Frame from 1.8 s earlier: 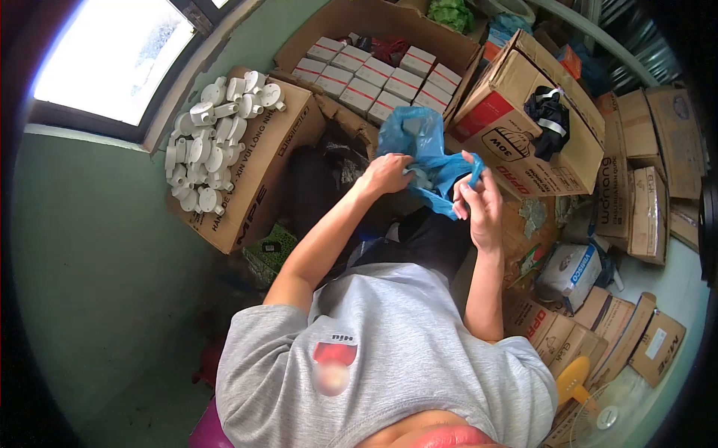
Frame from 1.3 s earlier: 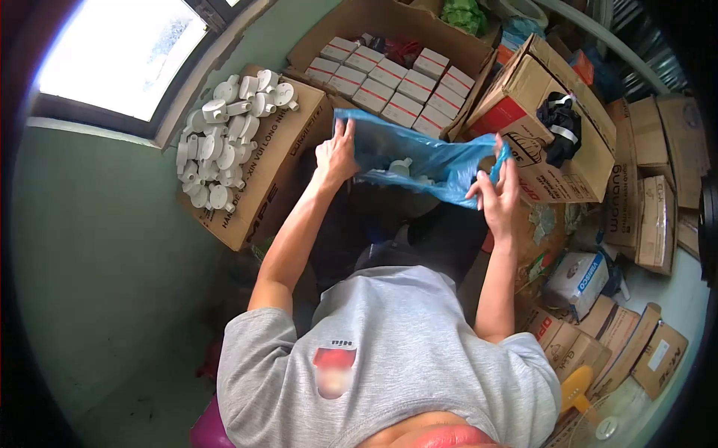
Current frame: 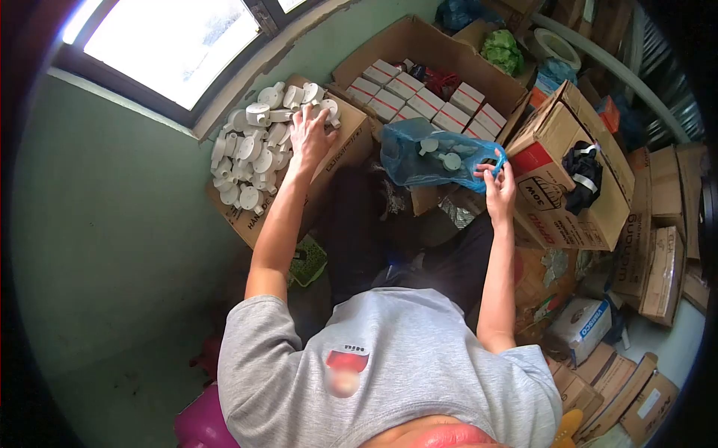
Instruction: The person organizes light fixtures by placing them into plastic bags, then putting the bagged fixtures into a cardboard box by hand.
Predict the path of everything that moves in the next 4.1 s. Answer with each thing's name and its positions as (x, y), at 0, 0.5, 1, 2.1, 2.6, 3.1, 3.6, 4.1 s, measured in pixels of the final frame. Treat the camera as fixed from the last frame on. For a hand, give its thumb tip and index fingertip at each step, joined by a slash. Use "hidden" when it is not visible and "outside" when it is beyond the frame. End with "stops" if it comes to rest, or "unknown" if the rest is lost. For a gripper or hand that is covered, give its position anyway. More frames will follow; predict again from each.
blue plastic bag: (435, 157) (431, 157) (433, 156) (441, 149) (455, 143) (449, 118) (434, 129) (430, 127)
handful of white round fixtures: (321, 112) (324, 105) (326, 105) (440, 164) hidden hidden hidden hidden
left hand: (336, 133)/(327, 109) (347, 119)/(325, 92) (352, 113)/(327, 92) (448, 185)/(442, 152) (446, 163)/(446, 158) (382, 166)/(377, 160) (379, 162)/(374, 159) (378, 162)/(373, 162)
right hand: (487, 170)/(495, 150) (485, 177)/(489, 157) (484, 177)/(487, 157) (486, 177)/(486, 159) (521, 147)/(524, 131) (496, 120)/(510, 105) (489, 144)/(508, 133) (487, 138)/(507, 127)

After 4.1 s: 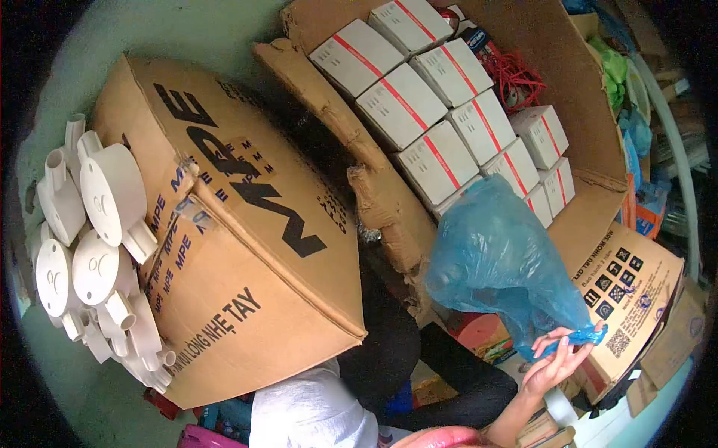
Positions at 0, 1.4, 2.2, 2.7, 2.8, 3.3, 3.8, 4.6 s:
blue plastic bag: (499, 260) (536, 292) (530, 384) (520, 381) (515, 387) (512, 387) (512, 387) (520, 431)
handful of white round fixtures: hidden hidden (131, 346) (131, 346) (131, 346) (124, 343) (105, 325) (521, 425)
left hand: (355, 177)/(346, 169) (358, 219)/(347, 210) (512, 405)/(510, 403) outside outside (168, 371)/(117, 356) (146, 357)/(112, 338) (508, 438)/(536, 417)
right hand: (569, 336)/(600, 319) (570, 359)/(594, 337) (537, 426)/(581, 410) (537, 423)/(572, 404) (538, 426)/(574, 406) (532, 446)/(557, 429) (547, 439)/(574, 415) outside/(583, 439)

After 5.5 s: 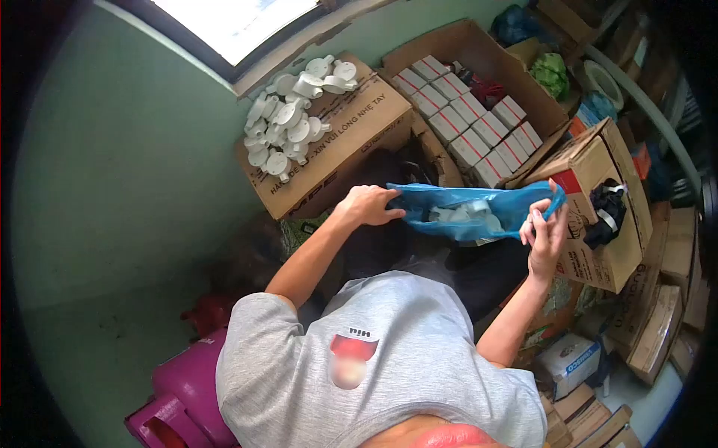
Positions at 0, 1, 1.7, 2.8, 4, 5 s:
blue plastic bag: (471, 211) (464, 207) (471, 212) (480, 216) (471, 235) (474, 229)
handful of white round fixtures: (305, 129) (310, 130) (317, 121) (466, 218) hidden hidden
handful of white round fixtures: hidden hidden hidden (313, 116) (286, 109) (434, 220)
left hand: (402, 215)/(399, 194) (329, 139)/(318, 119) (333, 136)/(332, 127) (446, 230)/(459, 221) (304, 119)/(297, 96) (409, 222)/(411, 211)
right hand: (538, 212)/(549, 183) (526, 216)/(541, 185) (528, 230)/(539, 202) (527, 249)/(538, 217) (519, 243)/(530, 209) (510, 238)/(515, 205)

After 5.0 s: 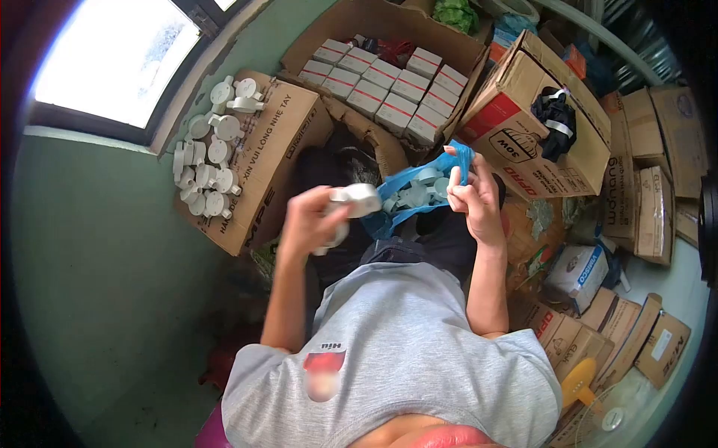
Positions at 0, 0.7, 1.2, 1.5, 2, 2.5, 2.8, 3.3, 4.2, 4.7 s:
blue plastic bag: (417, 190) (424, 184) (433, 144) (422, 95) (398, 113) (399, 109) (393, 106) (400, 95) (401, 105) (380, 100)
white round plastic fixture: (247, 88) (247, 88) (247, 88) (247, 88) (247, 88) (248, 89) (245, 91) (247, 97) (246, 110) (246, 110)
left hand: (350, 209)/(348, 198) (374, 210)/(357, 198) (368, 119)/(369, 114) (354, 74)/(342, 74) (359, 134)/(355, 122) (264, 107)/(257, 78) (247, 116)/(261, 82) (246, 105)/(250, 82) (314, 99)/(314, 87) (228, 143)/(232, 122)
right hand: (455, 185)/(448, 150) (506, 177)/(510, 141) (515, 98)/(511, 72) (513, 78)/(510, 50) (451, 119)/(451, 98) (446, 105)/(447, 88) (441, 100)/(444, 84) (460, 95)/(461, 80) (461, 117)/(463, 101) (432, 113)/(431, 98)

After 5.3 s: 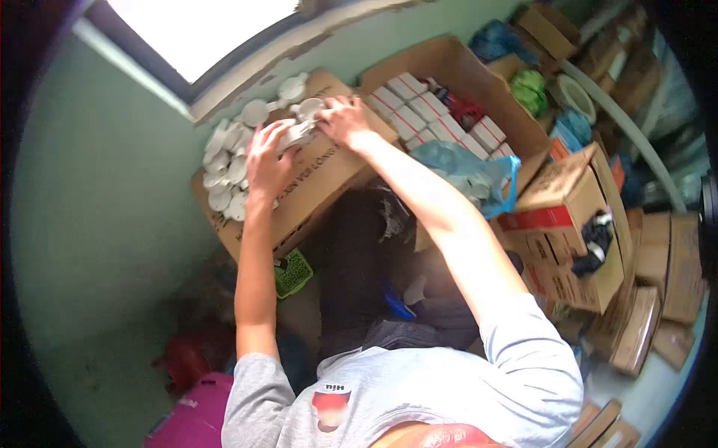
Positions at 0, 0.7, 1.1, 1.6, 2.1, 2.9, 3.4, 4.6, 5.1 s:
blue plastic bag: (471, 177) (471, 177) (493, 182) (496, 180) (482, 187) (479, 182) (479, 182) (479, 182) (489, 187)
white round plastic fixture: (313, 110) (487, 184) hidden hidden hidden hidden hidden hidden hidden
white round plastic fixture: (294, 136) (429, 212) (499, 172) hidden hidden hidden hidden hidden hidden
white round plastic fixture: hidden (286, 131) (286, 131) (286, 131) (283, 130) (319, 135) (465, 259) (486, 179) hidden
white round plastic fixture: hidden (263, 150) (263, 150) (263, 150) (263, 150) (263, 150) (266, 147) (423, 221) (477, 169)
left hand: (297, 149)/(289, 125) (427, 220)/(420, 202) (495, 181)/(492, 168) (471, 180)/(470, 165) (310, 143)/(303, 124) (326, 148)/(326, 121) (300, 157)/(288, 136) (416, 206)/(430, 212) (485, 159)/(480, 166)
right hand: (319, 126)/(318, 114) (485, 189)/(492, 182) (505, 194)/(520, 186) (513, 200)/(531, 186) (515, 231)/(518, 225) (477, 246)/(474, 236) (483, 247)/(454, 234) (500, 175)/(494, 176) (512, 176)/(542, 181)

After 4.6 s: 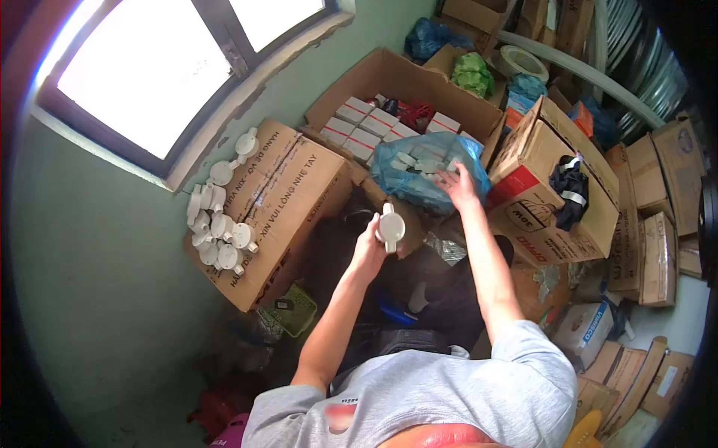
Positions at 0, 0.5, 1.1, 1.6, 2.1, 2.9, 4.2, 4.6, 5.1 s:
blue plastic bag: (426, 170) (441, 175) (433, 168) (437, 176) (441, 178) (431, 171) (439, 167) (453, 170) (460, 165)
white round plastic fixture: (390, 227) (432, 164) hidden hidden hidden hidden hidden hidden hidden
pair of white round fixtures: (233, 159) (233, 159) (233, 159) (233, 159) (233, 159) (233, 159) (278, 159) (435, 158) (448, 169)
left hand: (375, 214)/(391, 216) (434, 151)/(434, 160) (376, 190)/(377, 187) (400, 190)/(390, 176) (394, 192)/(391, 182) (377, 135)/(371, 128) (279, 165)/(281, 149) (416, 162)/(428, 149) (439, 167)/(448, 162)
right hand: (456, 162)/(453, 165) (466, 158)/(499, 152) (475, 128)/(470, 131) (491, 167)/(485, 169) (501, 186)/(495, 188) (502, 176)/(496, 175) (494, 177)/(487, 176) (493, 169)/(487, 163) (500, 176)/(493, 171)

